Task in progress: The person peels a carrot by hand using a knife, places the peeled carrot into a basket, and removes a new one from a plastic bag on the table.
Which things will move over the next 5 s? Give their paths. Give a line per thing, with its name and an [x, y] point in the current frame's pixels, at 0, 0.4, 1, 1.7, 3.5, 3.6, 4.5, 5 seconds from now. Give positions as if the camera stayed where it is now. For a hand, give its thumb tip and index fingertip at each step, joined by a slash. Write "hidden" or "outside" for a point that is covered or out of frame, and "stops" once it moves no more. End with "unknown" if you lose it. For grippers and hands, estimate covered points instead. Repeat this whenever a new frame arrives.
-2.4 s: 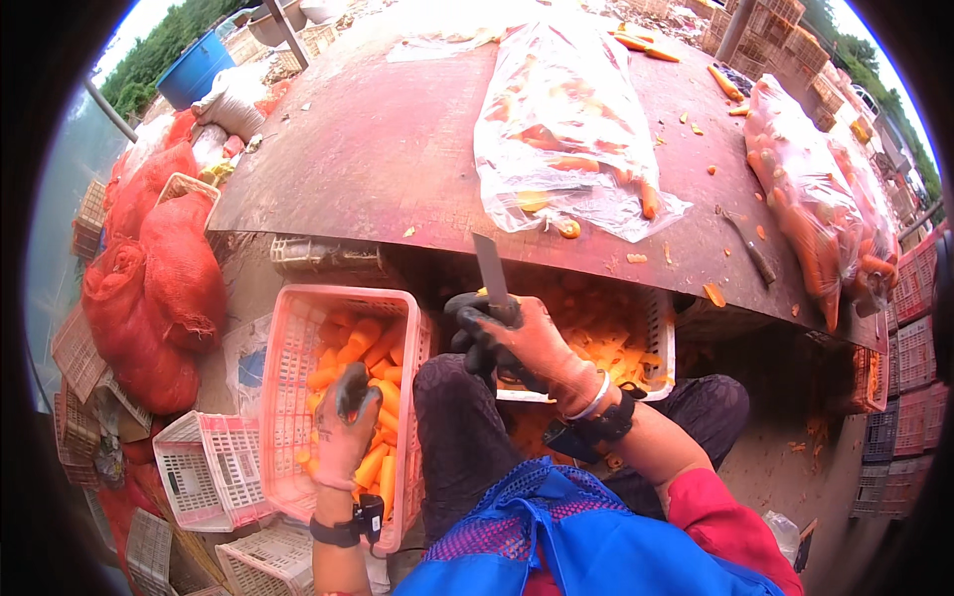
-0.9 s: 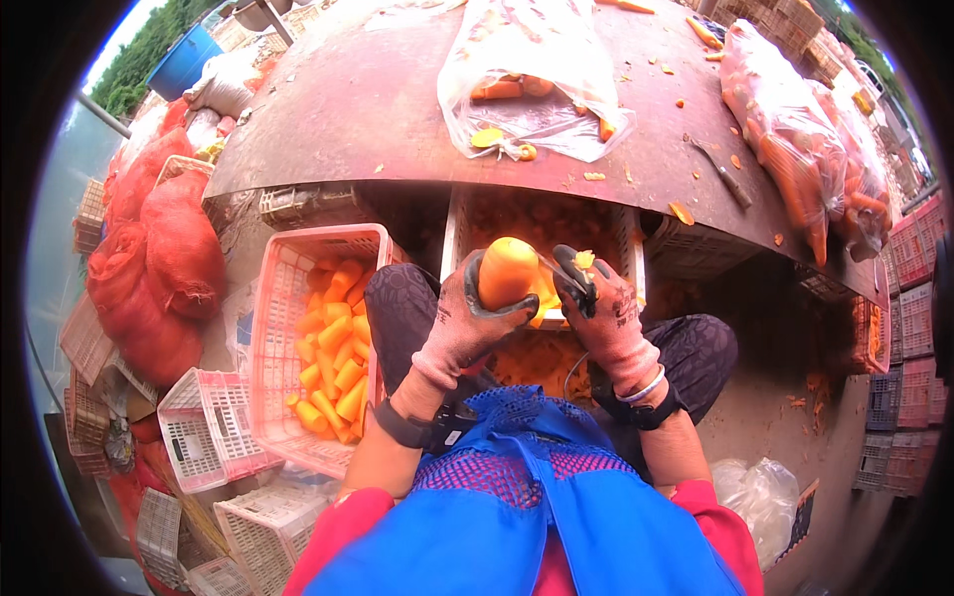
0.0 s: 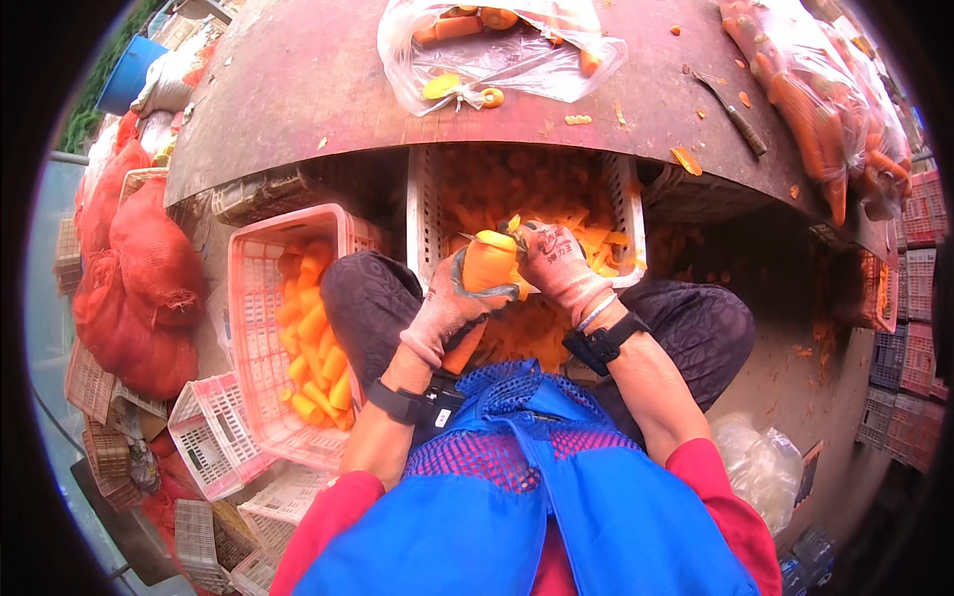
peeling knife with a flat steel blade: [520, 238] [524, 237] [614, 196] [563, 251] [594, 126] [616, 124] [586, 176] [542, 268]
long tapered carrot: [484, 283] [436, 257] [511, 278] [478, 258] [484, 276] [485, 276] [458, 267] [479, 256]
left hand: [517, 311]/[505, 264] [451, 255]/[450, 207] [487, 329]/[492, 286] [455, 262]/[508, 255] [453, 275]/[503, 275] [453, 275]/[505, 274] [433, 263]/[489, 257] [465, 272]/[496, 258]
right hand: [521, 248]/[517, 239] [508, 249]/[497, 266] [566, 235]/[560, 231] [522, 245]/[499, 243] [589, 109]/[574, 116] [604, 103]/[593, 112] [574, 152]/[550, 142] [508, 253]/[488, 258]

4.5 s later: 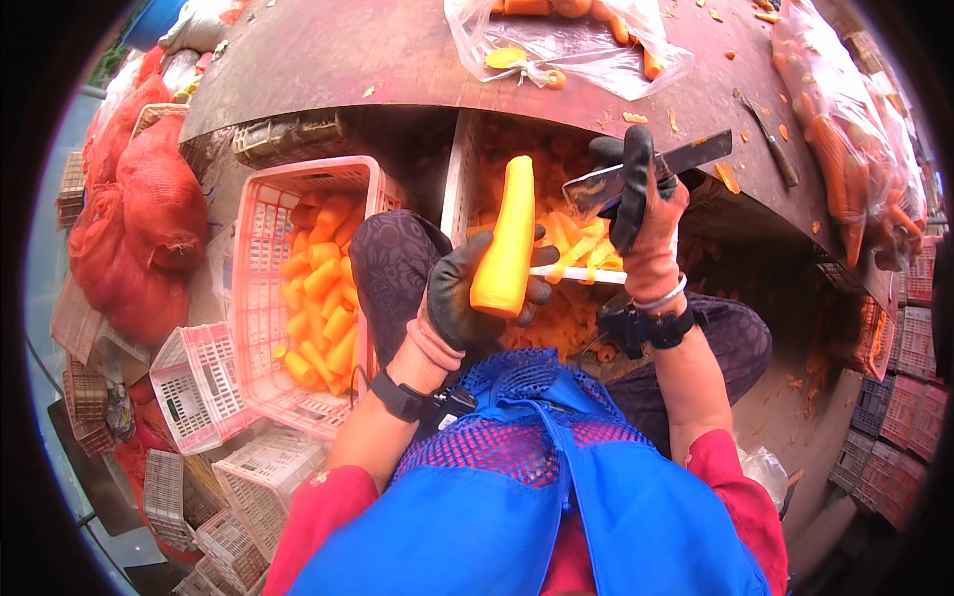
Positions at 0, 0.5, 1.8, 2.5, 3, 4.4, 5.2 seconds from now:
peeling knife with a flat steel blade: [648, 173] [599, 253] [596, 207] [588, 230] [618, 252] [662, 179] [692, 177]
long tapered carrot: [508, 238] [530, 232] [531, 253] [526, 249] [517, 253] [514, 256] [524, 272]
left hand: [484, 229]/[540, 234] [514, 245]/[546, 236] [508, 259]/[546, 270] [524, 280]/[542, 260] [483, 245]/[534, 246] [478, 240]/[536, 248] [515, 302]/[552, 279]
right hand: [643, 147]/[618, 133] [569, 232]/[543, 234] [572, 195]/[559, 198] [545, 230]/[535, 220] [591, 237]/[557, 241] [657, 154]/[644, 147] [698, 147]/[665, 152]

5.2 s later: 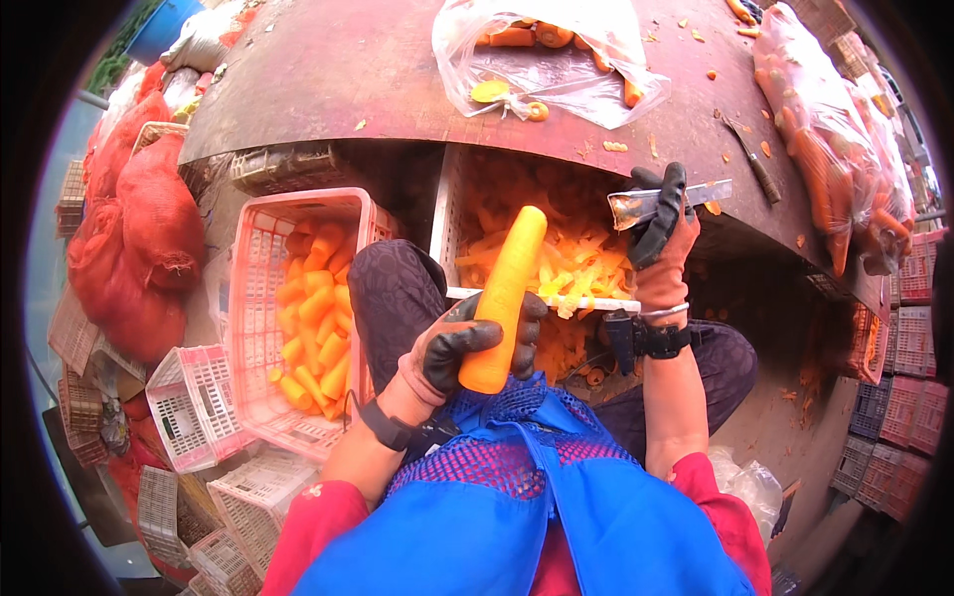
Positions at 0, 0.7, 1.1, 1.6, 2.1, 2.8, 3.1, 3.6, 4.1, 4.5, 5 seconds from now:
peeling knife with a flat steel blade: [669, 201] [669, 200] [638, 221] [632, 225] [603, 268] [592, 237] [598, 237] [560, 265] [559, 257] [632, 236] [673, 249]
long tapered carrot: [504, 301] [534, 308] [517, 326] [523, 327] [523, 326] [525, 320] [530, 310] [516, 322] [465, 251] [543, 312] [533, 294]
left hand: [495, 330]/[533, 306] [534, 366]/[517, 299] [529, 365]/[535, 323] [537, 369]/[531, 322] [524, 354]/[508, 293] [530, 348]/[556, 319] [541, 325]/[527, 267] [533, 339]/[543, 285] [465, 239]/[473, 214] [520, 314]/[549, 307] [547, 349]/[553, 305]
right hand: [674, 171]/[643, 179] [660, 174]/[645, 166] [628, 203]/[610, 198] [622, 203]/[603, 197] [572, 258]/[564, 246] [573, 257]/[545, 233] [566, 260]/[559, 244] [568, 276]/[561, 254] [543, 261]/[521, 279] [604, 248]/[575, 232] [679, 212]/[635, 192]

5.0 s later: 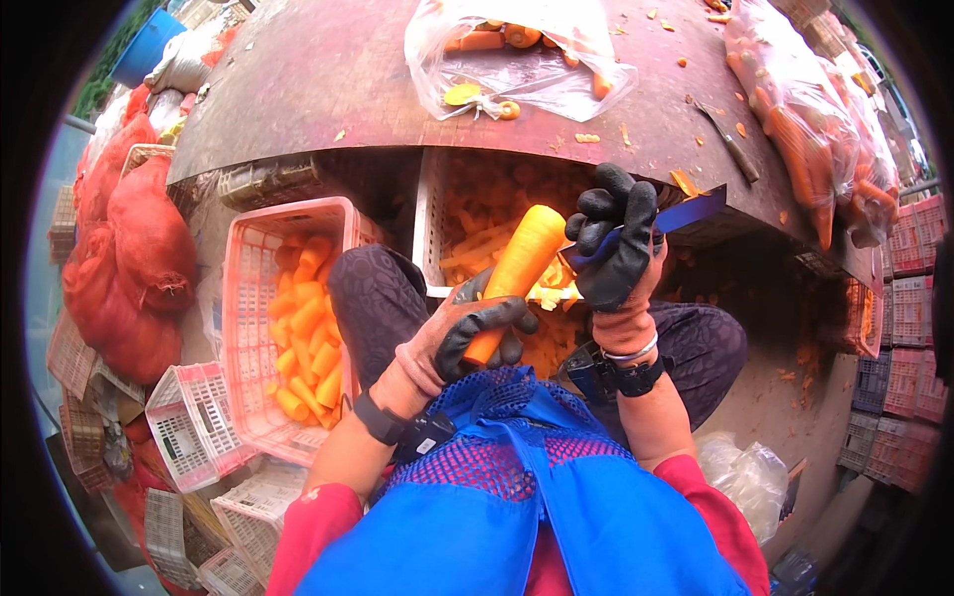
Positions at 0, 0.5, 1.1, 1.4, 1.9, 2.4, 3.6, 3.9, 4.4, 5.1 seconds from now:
peeling knife with a flat steel blade: [647, 229] [601, 222] [655, 219] [613, 180] [635, 221] [613, 196] [578, 162] [289, 305] [308, 354] [511, 176]
long tapered carrot: [511, 283] [500, 286] [502, 273] [496, 284] [510, 269] [502, 276] [228, 315] [243, 348] [279, 360] hidden
left hand: [528, 337]/[532, 293] [513, 317]/[517, 287] [523, 296]/[525, 274] [509, 313]/[520, 298] [527, 315]/[499, 248] [511, 322]/[489, 258] [242, 329]/[251, 297] [266, 368]/[268, 348] [306, 393]/[293, 378] [360, 233]/[352, 194]
right hand: [649, 192]/[604, 177] [572, 205]/[556, 187] [668, 182]/[619, 178] [601, 152]/[576, 149] [630, 183]/[593, 181] [601, 168]/[578, 166] [555, 172]/[543, 170] [288, 320]/[290, 304] [315, 367]/[322, 360] [500, 199]/[485, 174]

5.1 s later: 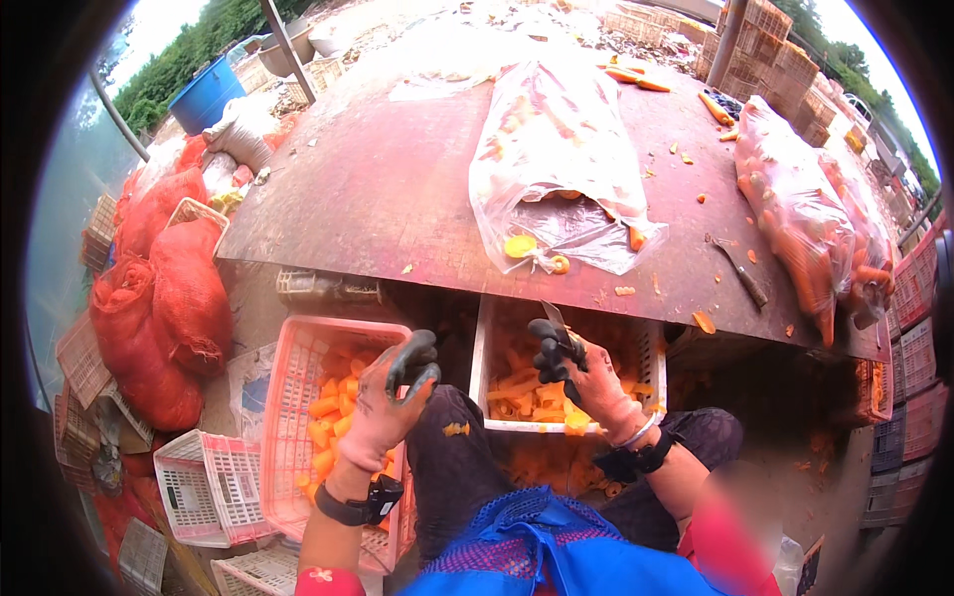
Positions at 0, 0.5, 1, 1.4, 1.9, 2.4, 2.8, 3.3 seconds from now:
peeling knife with a flat steel blade: [560, 334] [693, 359] [666, 354] [650, 331] [612, 418] [570, 418] [571, 406] [565, 400]
short thick carrot: hidden hidden [547, 215] [571, 343] [538, 419] stops
left hand: [433, 376]/[426, 340] [568, 213]/[552, 200] [561, 237]/[545, 217] [560, 396]/[544, 294] [562, 454]/[546, 401] [557, 452]/[552, 403] [551, 441]/[545, 395] [551, 447]/[547, 400]
right hand: [551, 354]/[538, 330] [673, 353]/[656, 344] [662, 350]/[645, 333] [649, 334]/[622, 309] [599, 433]/[601, 405] [569, 424]/[566, 385] [565, 410]/[554, 392] [552, 409]/[542, 400]

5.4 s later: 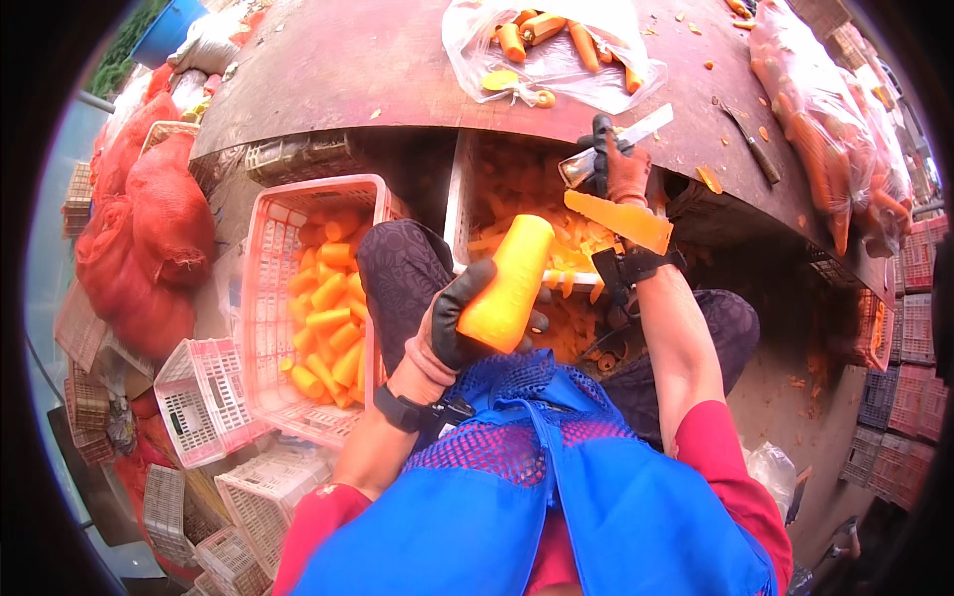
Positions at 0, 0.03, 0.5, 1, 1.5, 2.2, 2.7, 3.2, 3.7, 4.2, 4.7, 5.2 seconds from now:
peeling knife with a flat steel blade: [616, 145] [627, 144] [567, 245] [571, 256] [628, 155] [644, 165] [618, 150] [587, 247] [618, 242] [661, 157] [577, 229] [620, 215]
short thick carrot: [508, 283] [504, 281] [500, 266] [502, 262] [505, 266] [498, 256] [506, 262] [517, 256] [511, 256] [522, 269] [512, 260] [498, 258]
left hand: [487, 256]/[535, 265] [484, 254]/[530, 260] [475, 261]/[514, 262] [507, 294]/[506, 255] [468, 252]/[516, 249] [460, 249]/[511, 245] [470, 257]/[525, 249] [499, 265]/[529, 248] [494, 264]/[523, 243] [492, 246]/[543, 254] [490, 251]/[531, 247] [474, 255]/[519, 249]
right hand: [595, 122]/[588, 134] [604, 125]/[596, 133] [526, 255]/[518, 246] [525, 268]/[521, 257] [615, 134]/[594, 128] [641, 137]/[616, 129] [599, 131]/[584, 129] [553, 241]/[535, 238] [582, 239]/[564, 221] [665, 144]/[648, 136] [537, 228]/[522, 224] [604, 185]/[571, 185]

